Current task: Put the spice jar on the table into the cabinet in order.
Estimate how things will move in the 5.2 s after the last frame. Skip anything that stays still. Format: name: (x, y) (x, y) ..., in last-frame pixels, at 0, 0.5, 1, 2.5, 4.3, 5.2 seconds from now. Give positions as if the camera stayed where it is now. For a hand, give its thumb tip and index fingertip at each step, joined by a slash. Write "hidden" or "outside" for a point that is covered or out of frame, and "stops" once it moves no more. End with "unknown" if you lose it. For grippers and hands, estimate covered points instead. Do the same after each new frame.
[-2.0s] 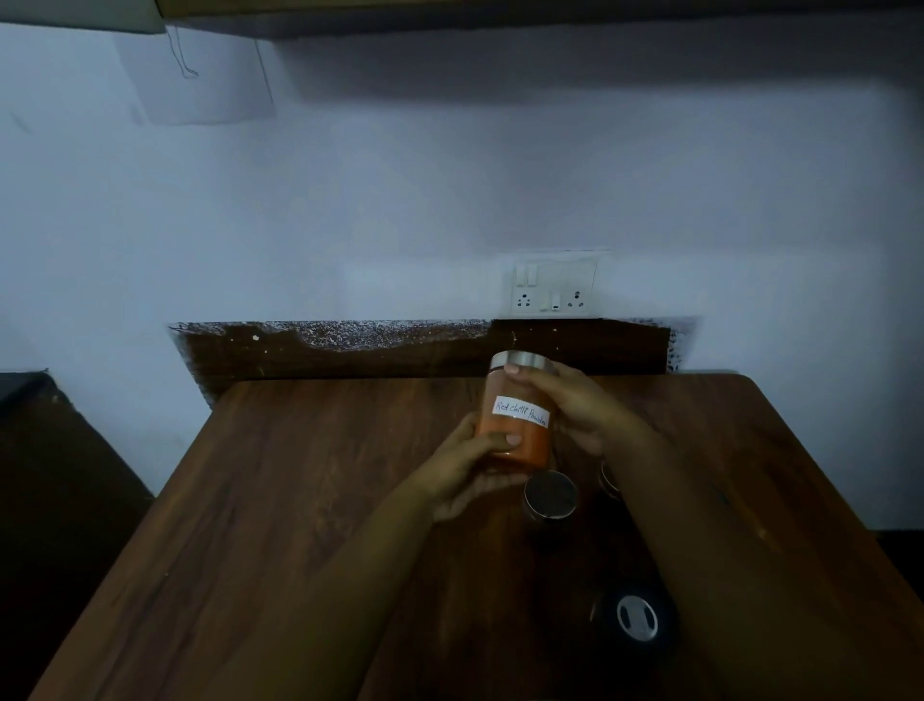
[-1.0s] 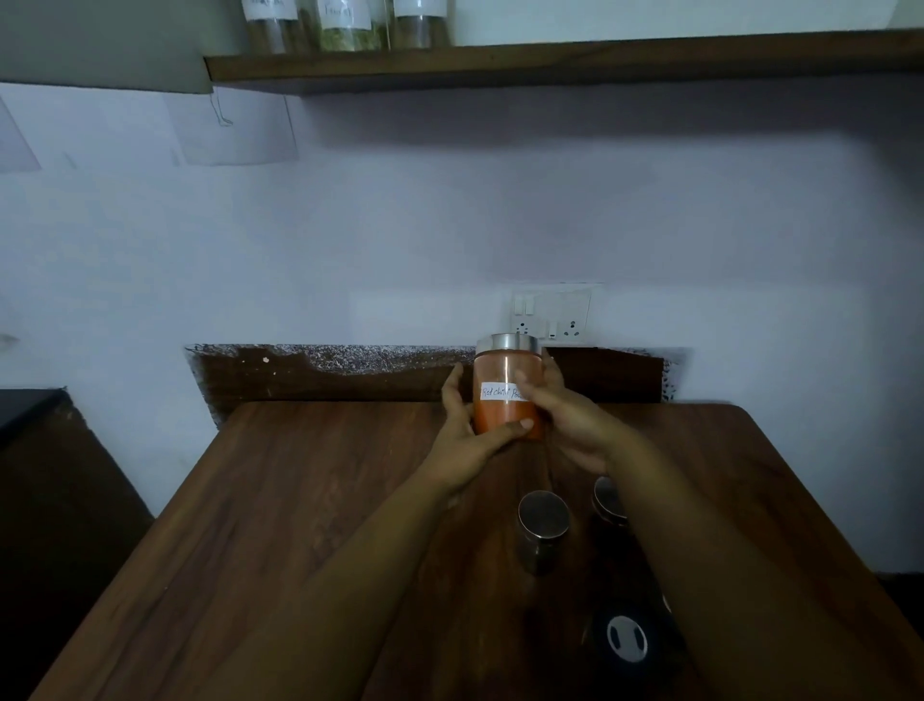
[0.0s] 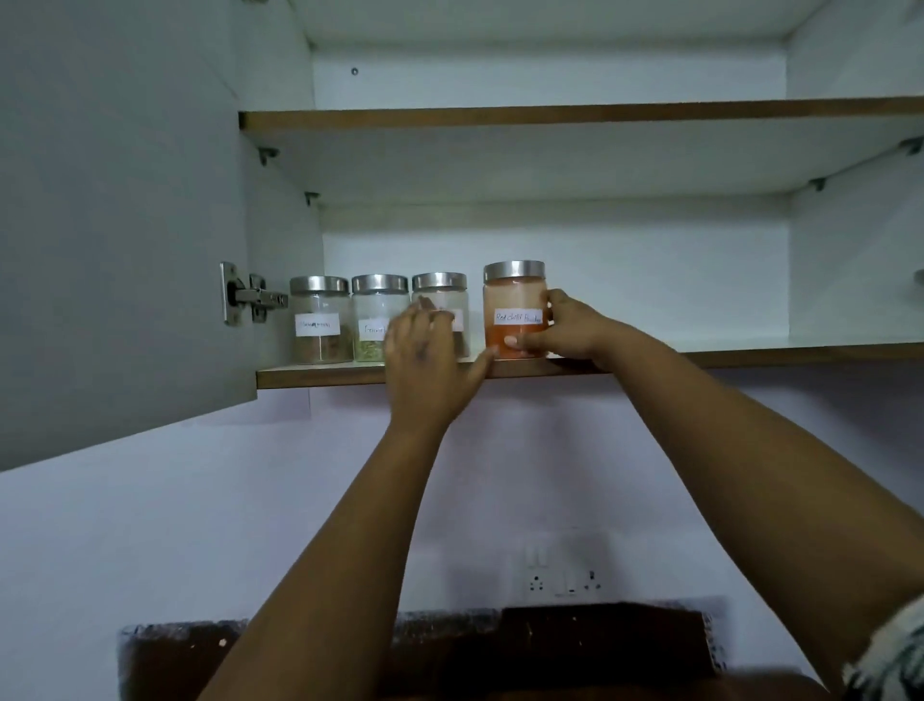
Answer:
left hand: (487, 345)/(448, 331) (448, 360)/(430, 368) (449, 361)/(430, 365) outside outside outside
right hand: (505, 341)/(529, 297) (496, 343)/(503, 318) (490, 350)/(538, 298) outside outside outside/(733, 682)

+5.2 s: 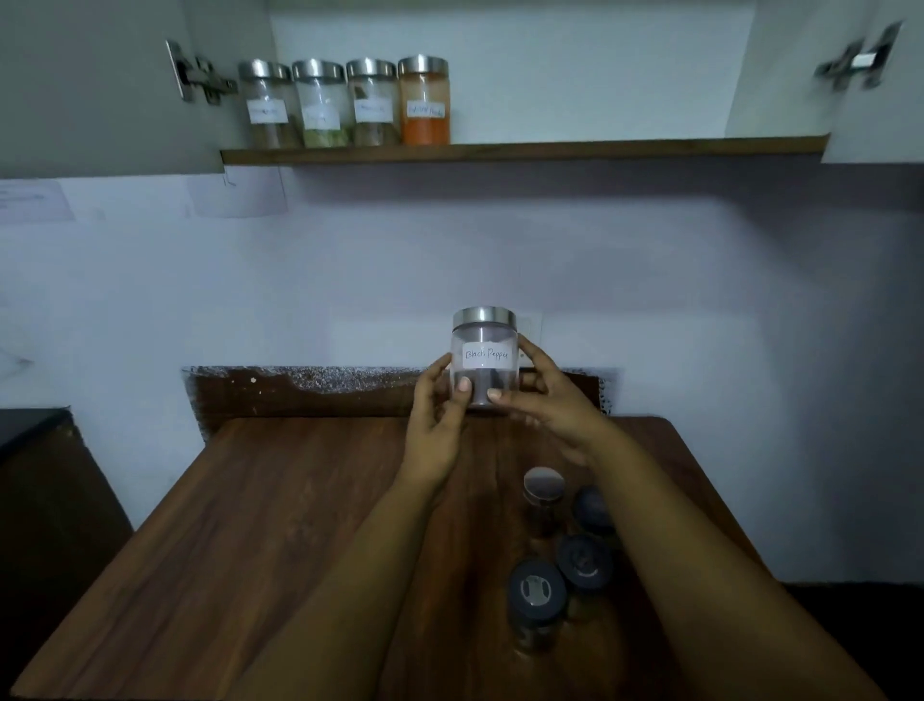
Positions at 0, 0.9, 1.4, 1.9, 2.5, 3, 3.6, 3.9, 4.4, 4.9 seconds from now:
black pepper jar with steel lid: (485, 357) (477, 81) (483, 107) (481, 108) (479, 122) stops
cloves jar with steel lid: (543, 500) (543, 500) (543, 500) (543, 500) (543, 500) (543, 500) (529, 465) (509, 428) (492, 418) (479, 399)
left hand: (473, 377)/(456, 354) (445, 116)/(445, 81) (414, 146)/(410, 154) (414, 146)/(411, 155) (422, 176)/(426, 153) (498, 448)/(493, 427) (511, 516)/(494, 481) (483, 430)/(500, 451) (483, 429)/(488, 433) (449, 404)/(476, 415)
right hand: (487, 396)/(510, 337) (470, 110)/(511, 48) (471, 134)/(500, 107) (474, 131)/(528, 84) (499, 181)/(531, 140) (535, 440)/(562, 419) (508, 470)/(538, 442) (496, 408)/(521, 394) (506, 365)/(526, 382) (480, 372)/(497, 379)

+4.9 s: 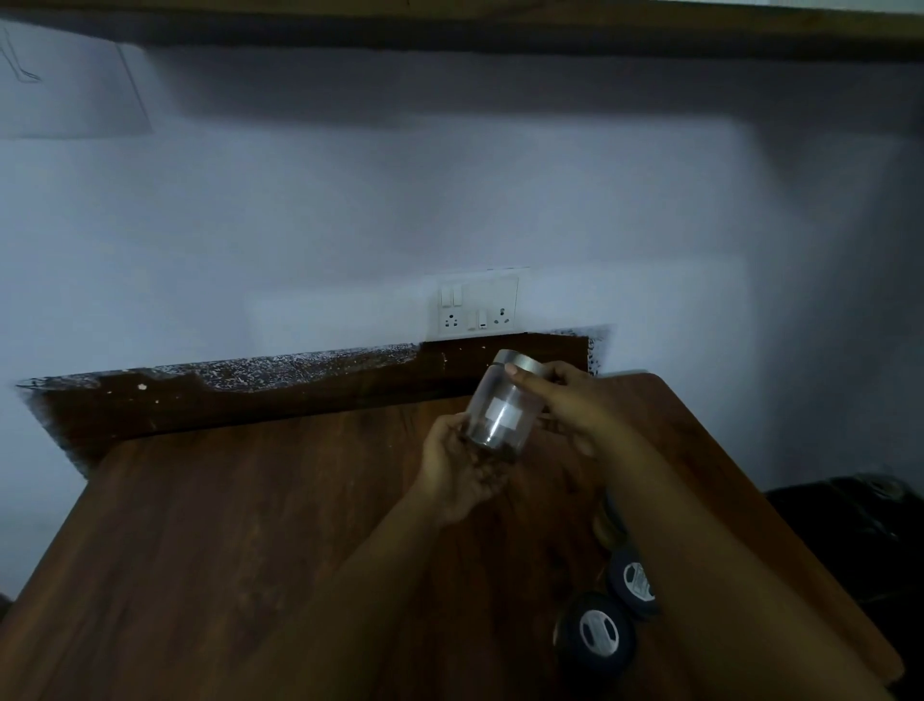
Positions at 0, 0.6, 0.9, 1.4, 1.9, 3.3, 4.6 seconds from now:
cloves jar with steel lid: (505, 405) (505, 387) (503, 388) (512, 376) (514, 370) (780, 105) outside
left hand: (469, 419)/(501, 424) (481, 393)/(499, 397) (496, 391)/(504, 380) (516, 410)/(495, 356) (512, 411)/(497, 356) (749, 155)/(690, 65) (570, 37)/(521, 19)
right hand: (510, 370)/(524, 372) (513, 347)/(517, 356) (513, 349)/(509, 358) (533, 336)/(500, 350) (532, 325)/(511, 337) (828, 32)/(754, 65) outside

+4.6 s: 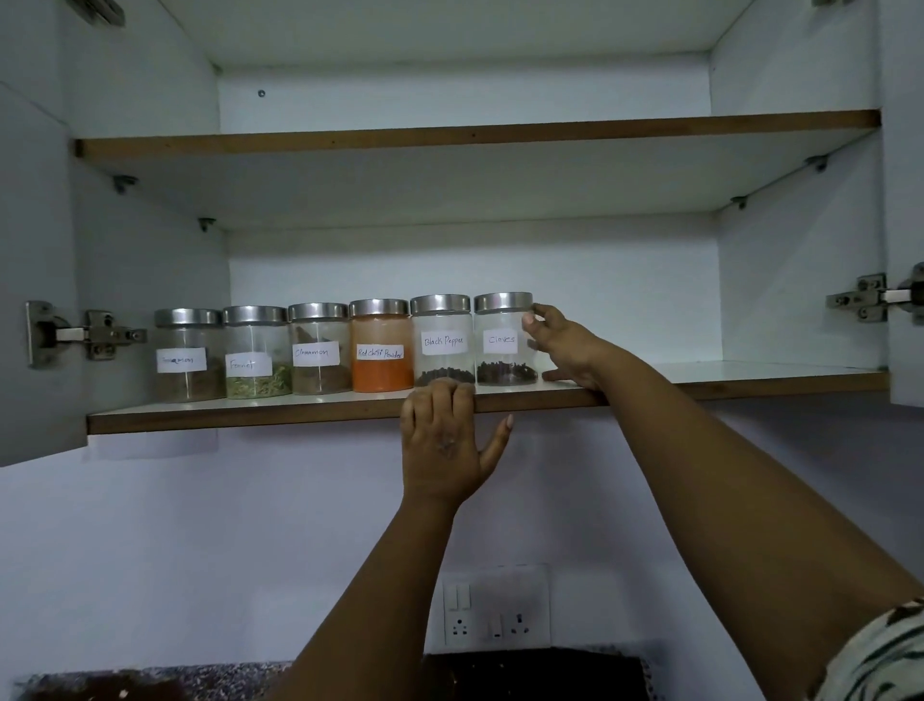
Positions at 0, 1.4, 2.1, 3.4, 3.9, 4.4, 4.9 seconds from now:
left hand: (501, 412)/(464, 399) (488, 398)/(449, 395) (491, 399)/(451, 402) outside outside outside outside
right hand: (522, 312)/(531, 305) (504, 384)/(524, 339) (503, 384)/(534, 332) outside outside outside outside

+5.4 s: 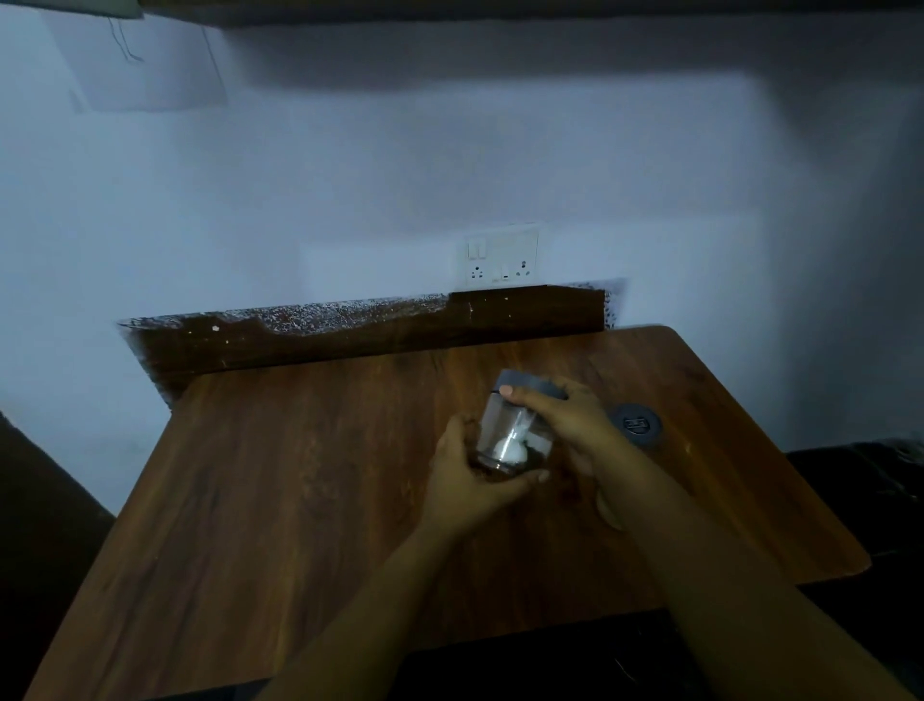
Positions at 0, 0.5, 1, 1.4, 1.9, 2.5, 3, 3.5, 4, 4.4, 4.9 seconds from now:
black pepper jar with grey lid: (518, 425) (523, 411) (521, 395) (517, 375) (585, 234) outside outside outside outside stops
left hand: (549, 476)/(493, 417) (529, 464)/(497, 414) (543, 444)/(510, 397) (545, 422)/(498, 369) (588, 299)/(540, 206) outside outside outside outside (592, 34)/outside (564, 278)/(546, 239)
right hand: (500, 396)/(517, 387) (499, 382)/(522, 372) (523, 362)/(516, 361) (530, 339)/(533, 335) (580, 286)/(617, 188) outside outside outside outside (688, 1)/outside (603, 276)/(621, 253)

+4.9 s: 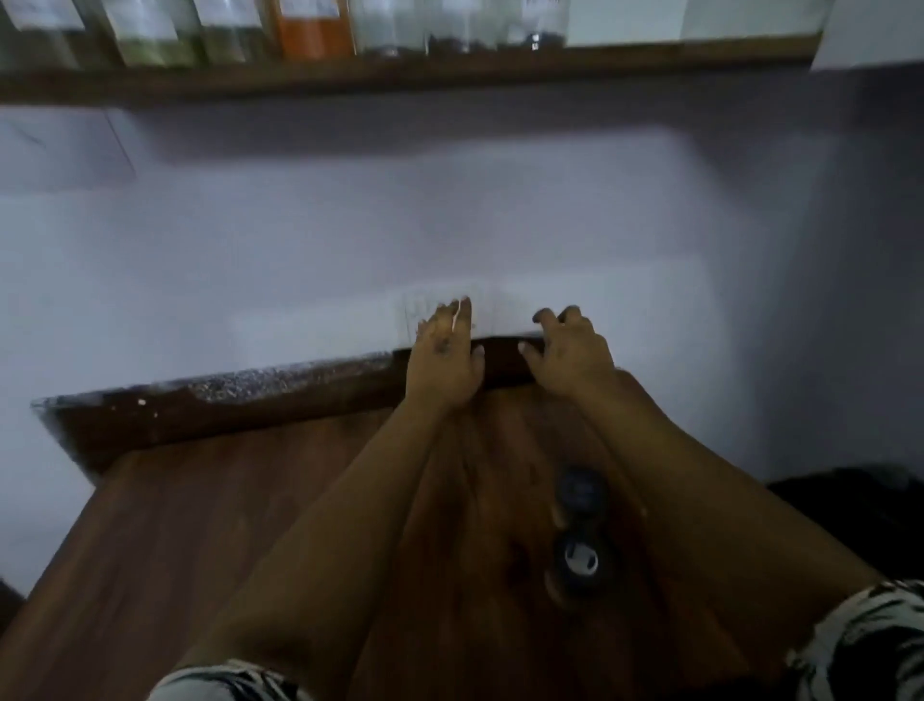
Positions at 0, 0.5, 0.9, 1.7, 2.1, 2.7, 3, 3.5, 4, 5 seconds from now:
coriander powder jar with grey lid: (579, 569) (573, 559) (515, 534) (431, 423) (448, 404) (451, 363) (484, 311) outside outside outside
left hand: (478, 346)/(459, 305) (470, 522)/(450, 472) (496, 595)/(443, 499) (432, 455)/(413, 430) (447, 454)/(409, 382) (453, 421)/(408, 337) (487, 370)/(443, 276) (613, 42)/outside (552, 64)/(531, 48) (549, 107)/(532, 63)
right hand: (520, 342)/(540, 315) (531, 581)/(562, 523) (494, 532)/(521, 495) (409, 406)/(446, 382) (440, 361)/(435, 367) (435, 360)/(466, 340) (460, 349)/(511, 269) (580, 13)/outside (586, 26)/outside (619, 128)/(668, 61)

